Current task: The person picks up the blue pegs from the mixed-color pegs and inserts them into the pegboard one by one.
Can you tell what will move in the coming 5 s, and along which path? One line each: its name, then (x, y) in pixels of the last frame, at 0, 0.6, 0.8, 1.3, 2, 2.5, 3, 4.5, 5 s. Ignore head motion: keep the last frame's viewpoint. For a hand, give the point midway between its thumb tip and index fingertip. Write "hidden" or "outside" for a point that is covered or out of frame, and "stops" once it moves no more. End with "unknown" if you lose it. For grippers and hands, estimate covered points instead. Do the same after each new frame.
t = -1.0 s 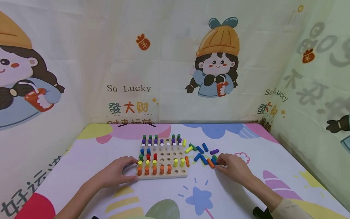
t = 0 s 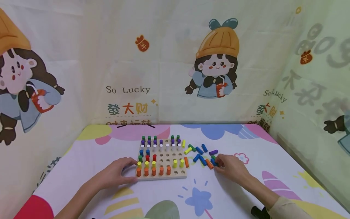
blue wooden peg: (214, 162) (214, 163) (214, 163) (215, 163) (214, 161) (212, 160) (212, 163) (194, 154) (187, 153)
right hand: (216, 169) (217, 168) (218, 169) (218, 169) (218, 166) (217, 165) (214, 164) (196, 154) (190, 153)

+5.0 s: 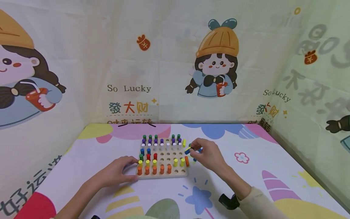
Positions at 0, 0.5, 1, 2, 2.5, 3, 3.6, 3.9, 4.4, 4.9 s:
blue wooden peg: (188, 151) (183, 151) (176, 149) (164, 150) (160, 151) (157, 151) stops
right hand: (190, 152) (185, 151) (178, 149) (166, 149) (161, 149) (157, 150) (156, 152) stops

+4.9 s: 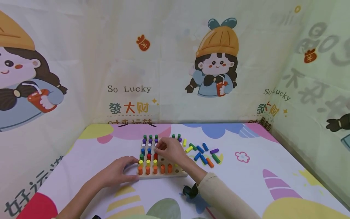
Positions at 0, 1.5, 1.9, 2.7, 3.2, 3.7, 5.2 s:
right hand: (154, 151) (163, 159) (172, 161) (188, 165) (198, 165) (204, 164) (206, 163)

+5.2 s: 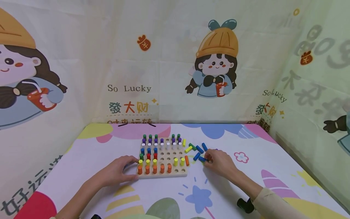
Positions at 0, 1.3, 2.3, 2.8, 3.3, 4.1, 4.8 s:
blue wooden peg: (202, 159) (194, 155) (179, 151) (171, 149) (166, 150) (163, 153) (162, 151)
right hand: (206, 163) (198, 158) (183, 154) (174, 152) (168, 153) (164, 154) (160, 150)

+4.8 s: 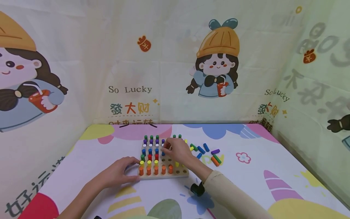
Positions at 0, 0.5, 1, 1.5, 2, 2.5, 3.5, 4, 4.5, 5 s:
right hand: (161, 151) (165, 152) (173, 152) (182, 155) (192, 158) (200, 158) (204, 156) stops

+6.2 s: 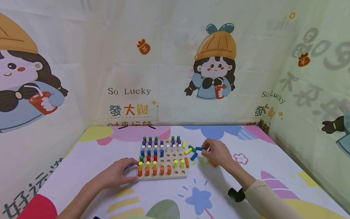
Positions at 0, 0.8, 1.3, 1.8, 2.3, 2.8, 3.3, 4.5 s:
blue wooden peg: (199, 148) (190, 147) (184, 148) (178, 150) (173, 153) (171, 154) stops
right hand: (203, 152) (194, 151) (188, 152) (181, 153) (176, 155) (172, 156) (170, 154) (176, 154)

